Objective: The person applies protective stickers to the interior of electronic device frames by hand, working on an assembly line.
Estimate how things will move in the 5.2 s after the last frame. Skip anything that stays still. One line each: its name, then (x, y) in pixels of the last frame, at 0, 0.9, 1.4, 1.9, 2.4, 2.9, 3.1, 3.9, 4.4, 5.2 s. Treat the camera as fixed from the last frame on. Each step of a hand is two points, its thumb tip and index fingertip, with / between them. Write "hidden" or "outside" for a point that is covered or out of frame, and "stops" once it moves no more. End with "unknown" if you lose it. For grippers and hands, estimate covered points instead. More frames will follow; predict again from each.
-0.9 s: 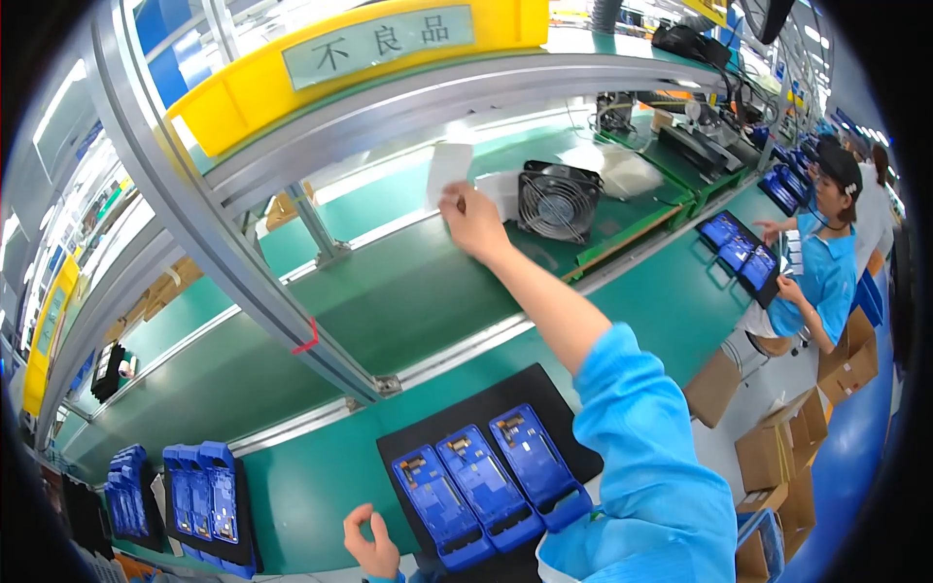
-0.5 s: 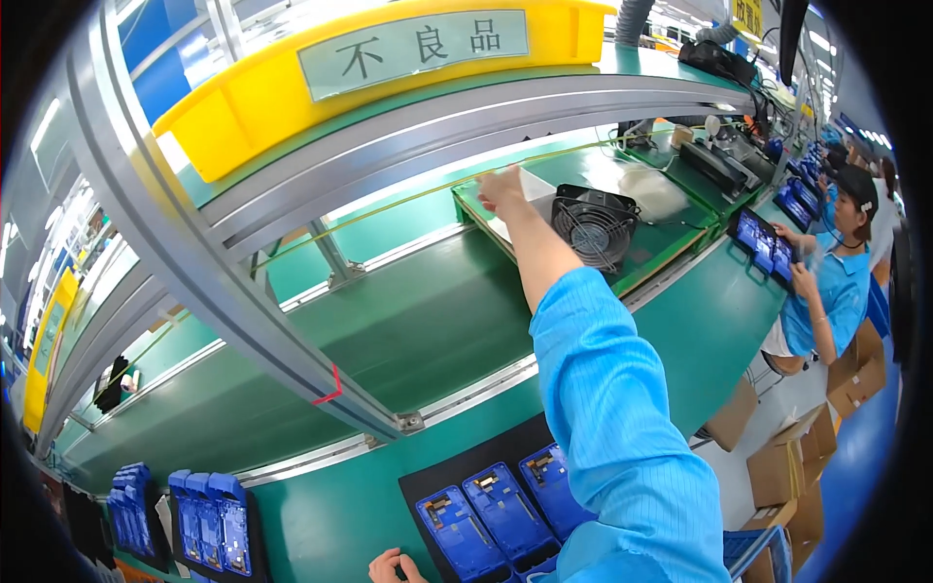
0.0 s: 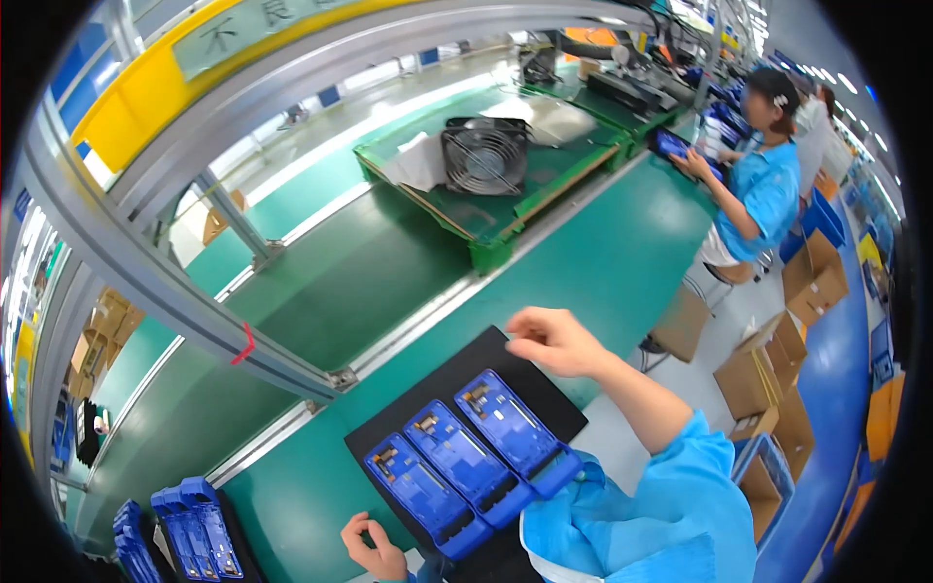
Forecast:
stack of gray sticker sheets: hidden (688, 562) (683, 564) (684, 564) (684, 565) (685, 566) (686, 568) (685, 566) (778, 417) (395, 465)
left hand: (372, 526)/(370, 527) (343, 481)/(354, 482) (377, 460)/(387, 464) (260, 529)/(273, 524) (286, 539)/(295, 531) (285, 536)/(293, 529) (281, 536)/(288, 529) (286, 537)/(291, 532) (367, 561)/(382, 568) (390, 503)/(362, 470)
right hand: (516, 344)/(514, 331) (669, 572)/(672, 577) (674, 564)/(673, 565) (658, 545)/(654, 545) (682, 549)/(671, 550) (676, 548)/(667, 552) (672, 552)/(665, 557) (682, 566)/(678, 574) (801, 446)/(803, 448) (451, 465)/(435, 452)

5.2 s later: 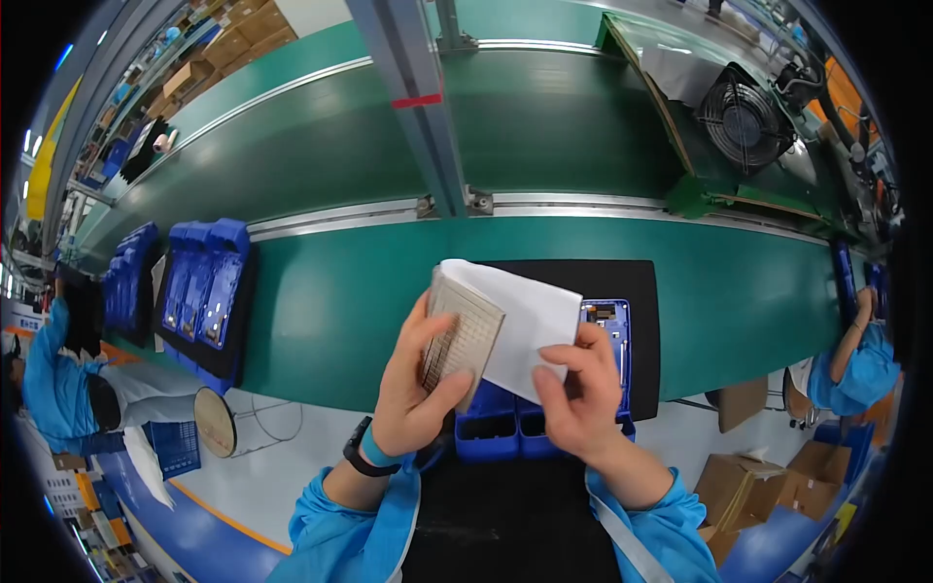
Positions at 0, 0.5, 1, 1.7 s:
stack of gray sticker sheets: (493, 331) (471, 319) (498, 362) (483, 359)
left hand: (457, 371)/(451, 311) (470, 338)/(448, 280) (495, 387)/(486, 327) (479, 381)/(475, 326)
right hand: (543, 371)/(545, 349) (477, 440)/(484, 348) (531, 357)/(540, 332) (508, 348)/(510, 341)

